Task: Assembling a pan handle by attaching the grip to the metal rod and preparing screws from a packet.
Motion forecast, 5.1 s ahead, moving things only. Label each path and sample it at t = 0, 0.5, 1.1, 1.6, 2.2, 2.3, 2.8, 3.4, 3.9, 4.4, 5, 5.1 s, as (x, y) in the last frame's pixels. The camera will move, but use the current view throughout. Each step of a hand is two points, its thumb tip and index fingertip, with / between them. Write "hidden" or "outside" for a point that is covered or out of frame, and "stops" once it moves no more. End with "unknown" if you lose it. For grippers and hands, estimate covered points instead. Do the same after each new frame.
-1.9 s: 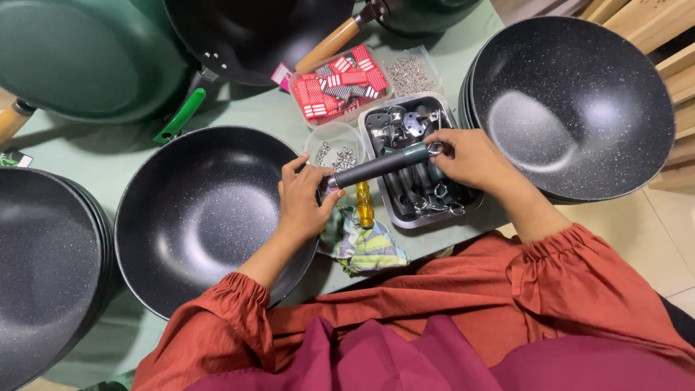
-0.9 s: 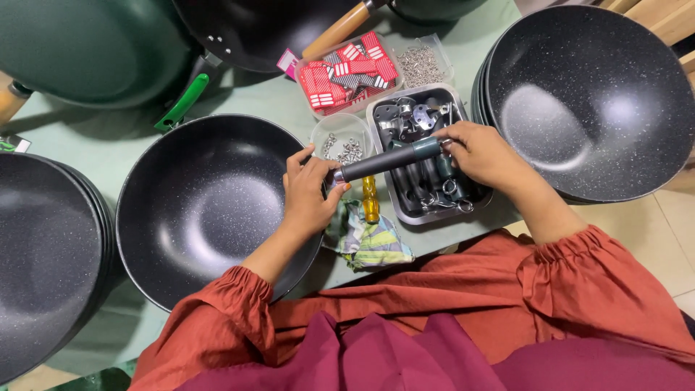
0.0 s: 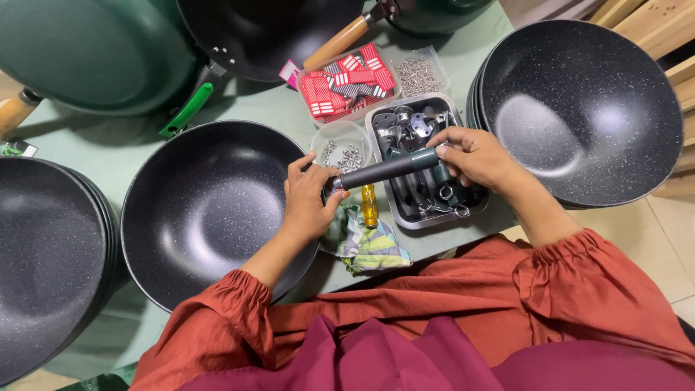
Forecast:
right hand: (442, 149)/(430, 144) (440, 144)/(429, 138) (442, 156)/(432, 136) (440, 140)/(442, 163) (443, 159)/(436, 138) (443, 155)/(435, 139) (440, 141)/(437, 135) (442, 144)/(445, 165) (445, 164)/(439, 138) (441, 144)/(443, 164) stops

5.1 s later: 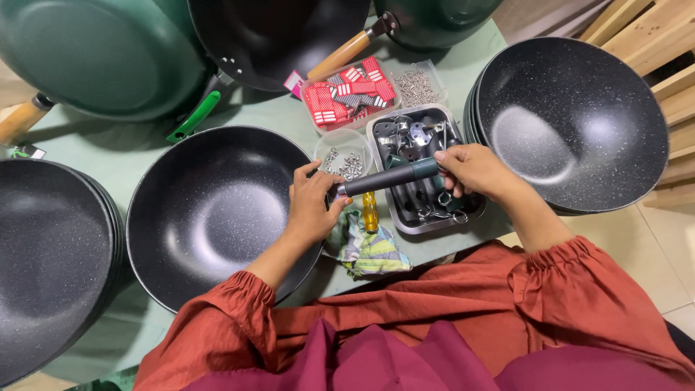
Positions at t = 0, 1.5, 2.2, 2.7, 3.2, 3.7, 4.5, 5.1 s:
left hand: (351, 202)/(343, 185) (347, 200)/(338, 183) (346, 199)/(337, 182) (346, 202)/(337, 184) (332, 192)/(331, 178) (364, 123)/(363, 120) (394, 52)/(388, 72) (410, 59)/(413, 70)
right hand: (441, 156)/(443, 176) (439, 166)/(427, 148) (432, 160)/(432, 147) (432, 159)/(427, 150) (428, 162)/(427, 152) (429, 101)/(429, 97) (411, 86)/(413, 90) (421, 78)/(425, 79)

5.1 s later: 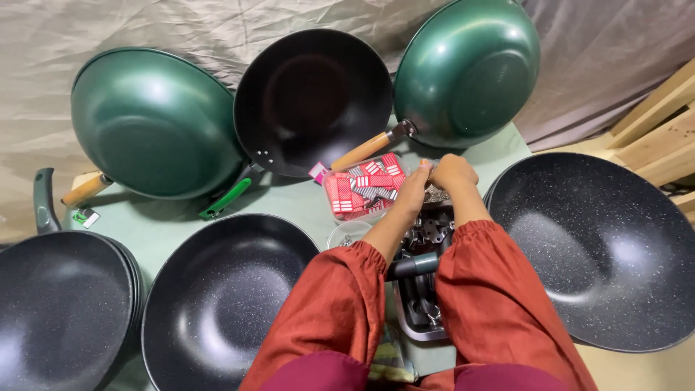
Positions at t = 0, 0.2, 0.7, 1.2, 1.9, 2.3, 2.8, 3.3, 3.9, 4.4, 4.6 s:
red patterned tag: hidden hidden hidden hidden (330, 187) (293, 231) (269, 312) (263, 353) (267, 367) (265, 378) (265, 376)
small metal ball chain: hidden (428, 163) hidden hidden hidden (306, 217) (262, 282) (279, 319) (276, 327) stops
left hand: (427, 159)/(432, 165) (413, 156)/(423, 157) (334, 176)/(337, 172) (349, 204)/(336, 188) (333, 194)/(328, 186) (297, 237)/(296, 226) (269, 296)/(269, 279) (266, 336)/(262, 314) (269, 339)/(268, 327) (264, 343)/(272, 340) (262, 347)/(270, 339)
right hand: (439, 173)/(445, 173) (439, 159)/(434, 165) (353, 171)/(350, 171) (346, 191)/(345, 187) (336, 181)/(337, 178) (310, 203)/(310, 200) (261, 289)/(262, 260) (285, 312)/(285, 283) (278, 318)/(278, 290) (281, 320)/(278, 286) (281, 317)/(286, 295)

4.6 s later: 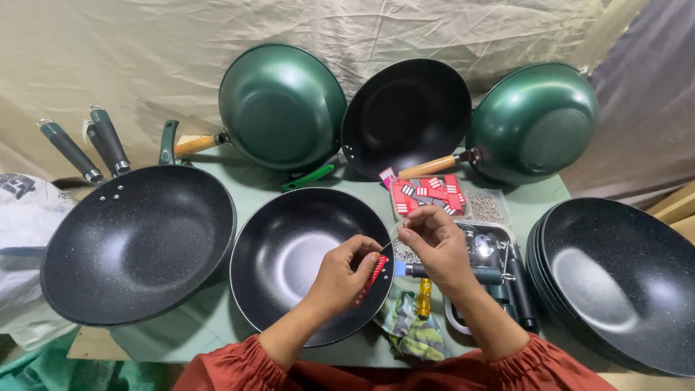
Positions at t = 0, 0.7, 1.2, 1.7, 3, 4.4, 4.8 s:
red patterned tag: (372, 278) (371, 281) (377, 267) (377, 269) (375, 272) (366, 259) (362, 267)
small metal ball chain: (390, 242) (379, 249) (387, 239) (384, 240) (382, 245) (373, 243) (373, 243)
left hand: (376, 254)/(380, 252) (370, 252)/(381, 251) (373, 256)/(373, 238) (372, 258)/(373, 241) (372, 260)/(376, 246) (360, 248)/(371, 244) (359, 244)/(370, 247)
right hand: (398, 232)/(405, 217) (380, 251)/(380, 240) (389, 238)/(386, 238) (388, 236)/(387, 238) (386, 246)/(386, 247) (383, 243)/(379, 243) (377, 244)/(372, 239)

